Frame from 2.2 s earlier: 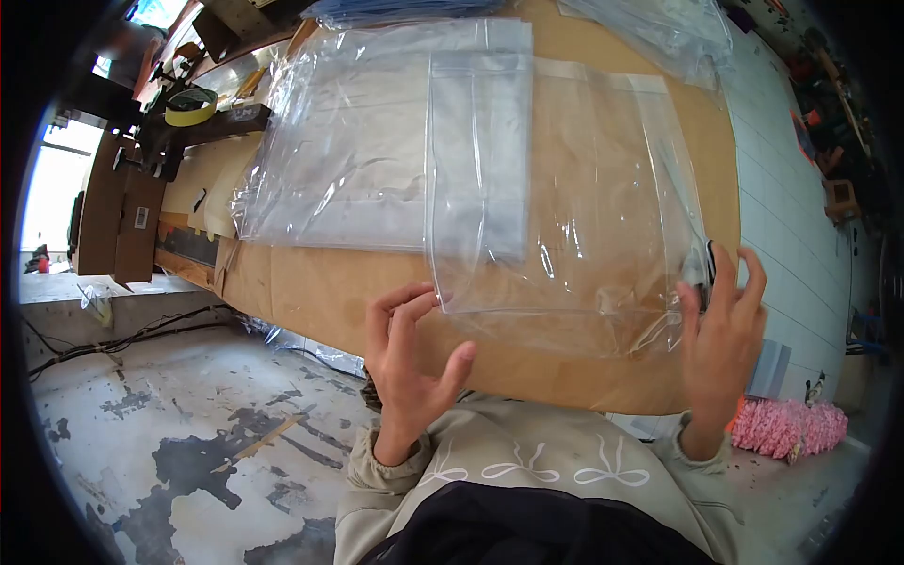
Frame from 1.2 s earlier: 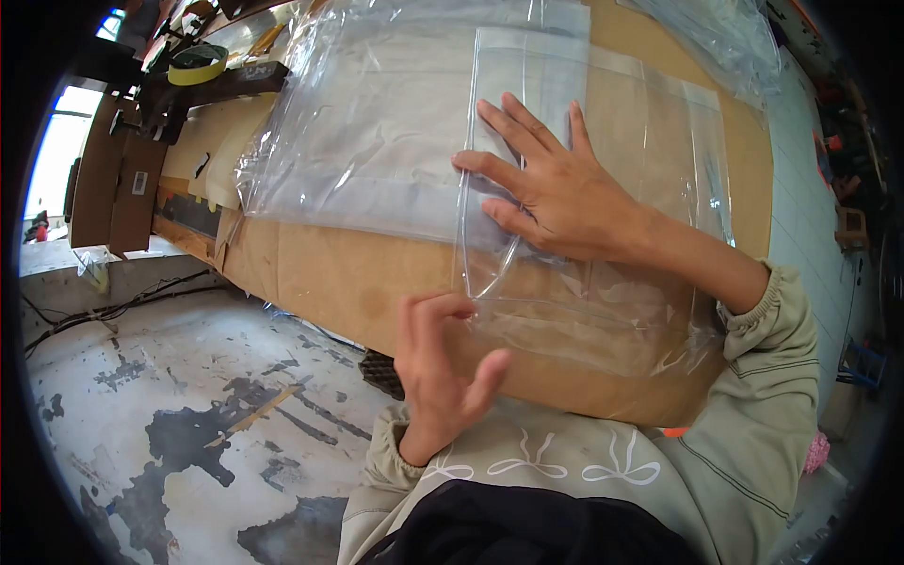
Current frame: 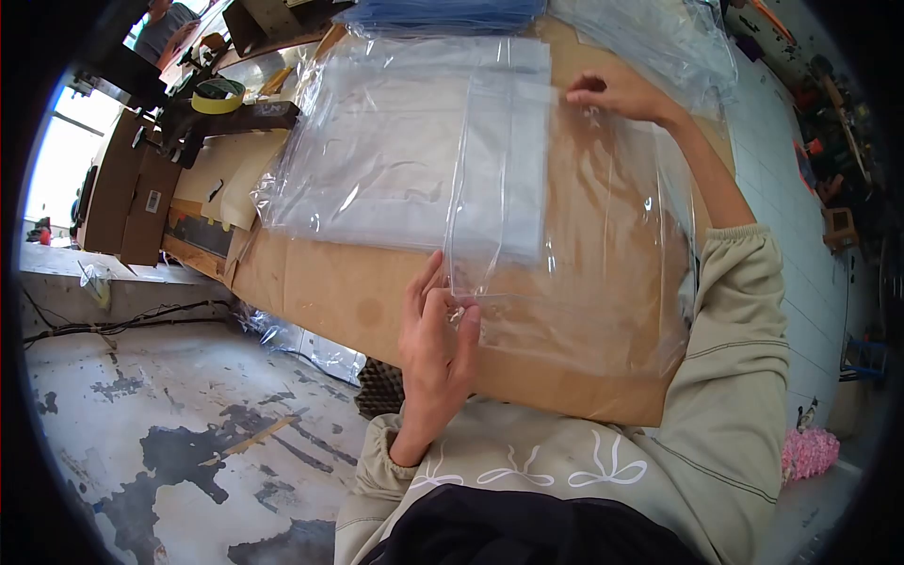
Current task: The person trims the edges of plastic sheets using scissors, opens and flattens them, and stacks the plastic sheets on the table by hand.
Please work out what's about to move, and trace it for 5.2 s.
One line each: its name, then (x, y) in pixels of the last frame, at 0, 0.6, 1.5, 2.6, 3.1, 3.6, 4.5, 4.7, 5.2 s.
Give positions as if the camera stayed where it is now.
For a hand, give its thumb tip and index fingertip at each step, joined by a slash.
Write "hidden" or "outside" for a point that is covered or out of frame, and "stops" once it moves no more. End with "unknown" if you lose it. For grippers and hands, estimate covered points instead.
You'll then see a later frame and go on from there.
clear plastic bag: (568, 226) (562, 249) (560, 244) (571, 234) (573, 239) (560, 244) (542, 239) (546, 235) (532, 234)
left hand: (471, 311)/(460, 301) (593, 68)/(594, 44) (703, 206)/(692, 197) (545, 54)/(525, 50) (527, 67)/(500, 80) (535, 87)/(506, 81) (491, 77)/(479, 75) (491, 73)/(478, 70) (385, 184)/(365, 176)
right hand: (573, 94)/(575, 86) (676, 277)/(678, 290) (626, 252)/(609, 231) unknown

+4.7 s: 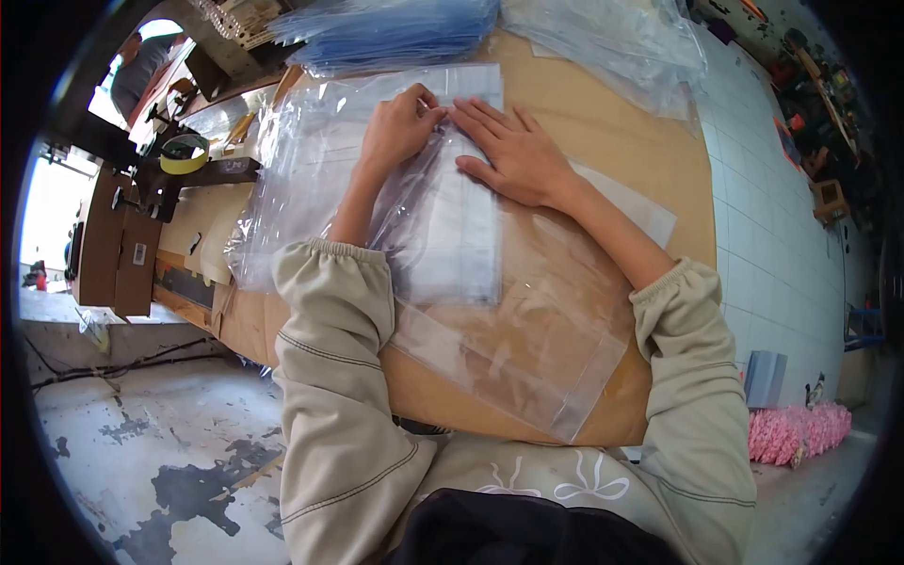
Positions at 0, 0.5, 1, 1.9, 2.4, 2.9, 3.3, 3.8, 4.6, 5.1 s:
clear plastic bag: (511, 266) (493, 270) (467, 277) (458, 270) (385, 230) (373, 191) (376, 191) (387, 196) (378, 194) (380, 191)
left hand: (441, 104)/(429, 101) (342, 237)/(324, 230) (342, 264)/(318, 253) (319, 254)/(329, 266) (235, 262)/(253, 267) (247, 223)/(226, 198) (288, 239)/(287, 200) (288, 241)/(266, 198) (267, 234)/(259, 202) (252, 223)/(241, 205)
right hand: (459, 163)/(454, 111) (460, 156)/(458, 117) (428, 118)/(437, 119) (410, 112)/(430, 127) (303, 58)/(315, 44) (277, 183)/(263, 143) (262, 181)/(251, 141) (272, 179)/(275, 137) (326, 194)/(324, 149) (442, 243)/(459, 178)

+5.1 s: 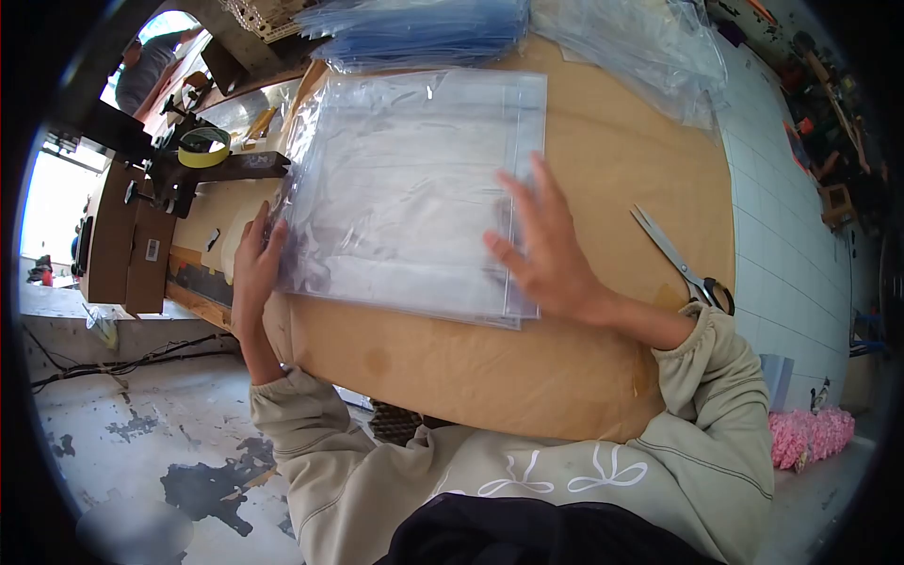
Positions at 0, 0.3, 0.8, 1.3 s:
clear plastic bag: (417, 191) (463, 214) (517, 231) outside
stack of clear plastic bags: (412, 196) (461, 219) (517, 238) outside
left hand: (277, 220)/(264, 201) (306, 244)/(315, 232) (372, 231)/(374, 213) (301, 103)/(310, 67)
right hand: (484, 245)/(500, 180) (595, 183)/(596, 177) (627, 208)/(623, 198) (700, 84)/(676, 41)

